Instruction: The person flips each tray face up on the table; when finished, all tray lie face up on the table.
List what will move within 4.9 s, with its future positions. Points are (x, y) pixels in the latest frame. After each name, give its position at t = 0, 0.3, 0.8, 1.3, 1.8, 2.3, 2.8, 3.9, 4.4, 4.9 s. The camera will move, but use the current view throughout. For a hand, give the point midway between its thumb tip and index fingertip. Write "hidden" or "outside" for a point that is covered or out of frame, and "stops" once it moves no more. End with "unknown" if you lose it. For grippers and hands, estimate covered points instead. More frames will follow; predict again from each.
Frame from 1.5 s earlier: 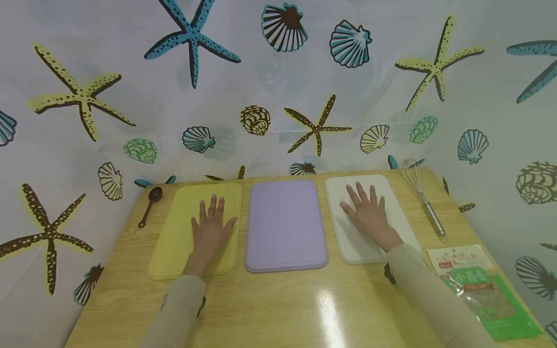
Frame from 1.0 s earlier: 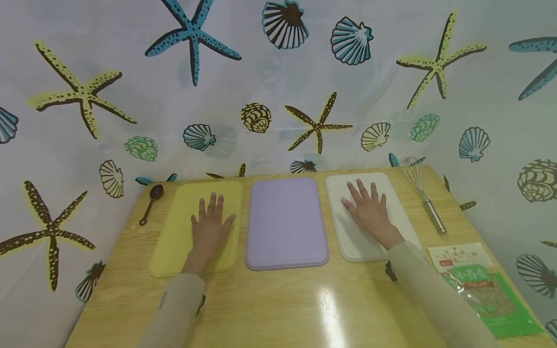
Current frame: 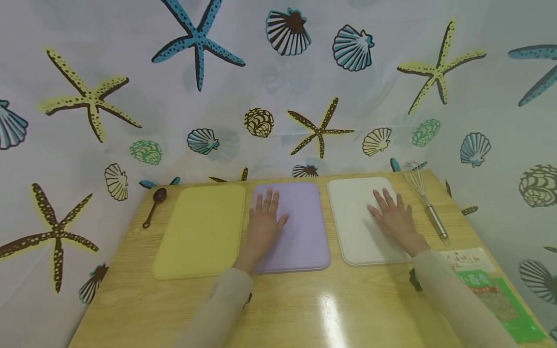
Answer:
left hand: (268, 200) (285, 203) (305, 204) (326, 208) (334, 217) (335, 221) (335, 226) stops

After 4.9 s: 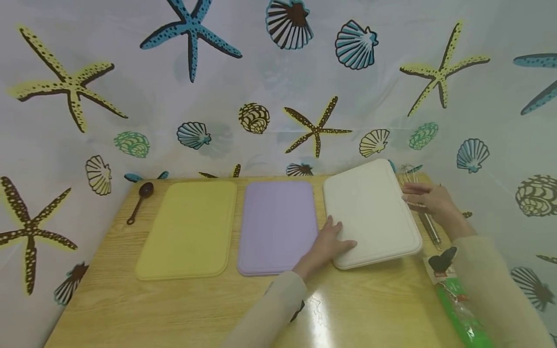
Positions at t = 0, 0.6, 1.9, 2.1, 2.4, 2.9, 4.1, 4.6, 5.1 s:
white tray: (370, 214) (370, 211) (359, 204) (356, 205) (353, 205) (349, 207) (342, 208) stops
left hand: (326, 226) (327, 224) (336, 236) (336, 231) (336, 219) (332, 208) (320, 211) (313, 215) (303, 212)
right hand: (377, 188) (371, 184) (345, 172) (341, 171) (335, 171) (326, 172) (315, 175) (327, 181) (344, 212)

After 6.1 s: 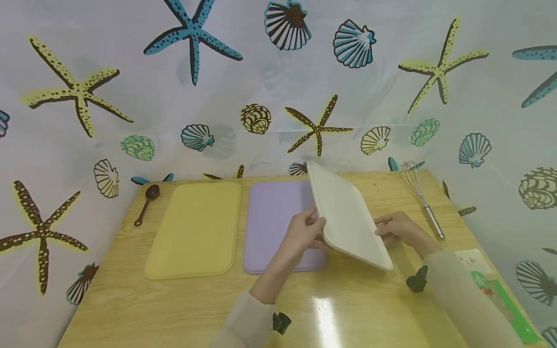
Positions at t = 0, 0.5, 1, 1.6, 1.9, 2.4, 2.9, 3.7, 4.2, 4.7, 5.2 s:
white tray: (347, 214) (355, 219) (364, 221) (372, 221) stops
left hand: (304, 208) (304, 218) (308, 225) (316, 235) (317, 234) (320, 235) (320, 232) (321, 234) (302, 227) (281, 218) (248, 215)
right hand: (350, 222) (362, 223) (373, 219) (381, 215) (382, 214) (383, 212) (385, 212) (385, 212) (386, 214) (381, 208) (321, 201)

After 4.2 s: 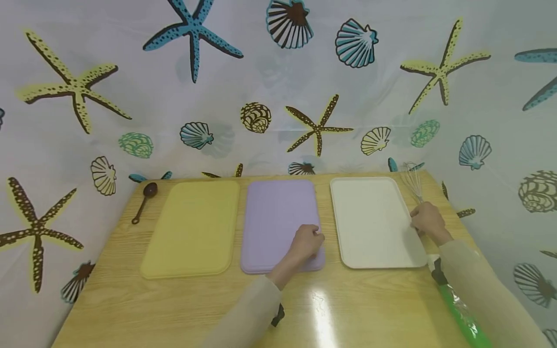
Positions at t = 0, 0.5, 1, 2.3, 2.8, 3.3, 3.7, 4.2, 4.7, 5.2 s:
left hand: (301, 227) (280, 218) (247, 215) (246, 223) (246, 223) (247, 223) (247, 226) (246, 242) (246, 252) (248, 255)
right hand: (385, 215) (380, 209) (320, 201) (291, 212) (299, 210) (301, 206) (302, 203) (300, 199) (297, 195) (295, 190)

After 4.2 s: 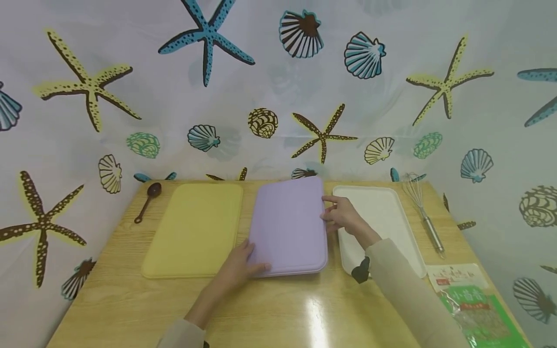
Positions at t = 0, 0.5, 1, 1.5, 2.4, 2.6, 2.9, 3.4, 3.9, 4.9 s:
purple tray: (288, 226) (288, 225) (288, 224) (292, 221) (292, 218) (287, 216) (278, 217) (273, 220) (273, 221) (268, 223)
left hand: (249, 245) (248, 255) (250, 258) (257, 261) (268, 262) (266, 260) (261, 255) (250, 230) (249, 232) (232, 236)
right hand: (303, 204) (301, 200) (299, 195) (296, 186) (285, 177) (278, 176) (265, 175) (255, 178) (251, 181) (285, 210)

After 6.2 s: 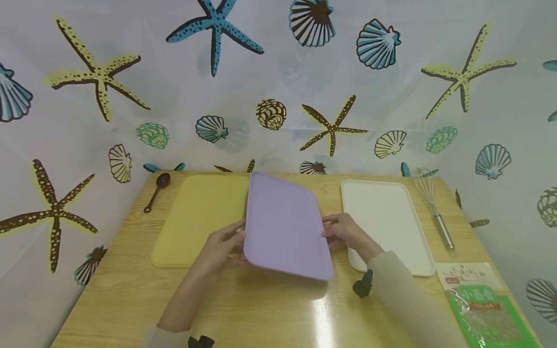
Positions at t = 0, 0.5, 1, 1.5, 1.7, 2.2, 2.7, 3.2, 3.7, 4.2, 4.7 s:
purple tray: (285, 225) (291, 232) (295, 232) (296, 228) (297, 228) (298, 224) stops
left hand: (236, 221) (239, 222) (243, 223) (244, 223) (245, 222) (245, 220) (245, 218) (244, 218) (245, 218) (245, 218) (243, 212)
right hand: (303, 222) (310, 225) (315, 223) (316, 216) (316, 215) (316, 212) (315, 211) (315, 211) (315, 211) (317, 211) (317, 206)

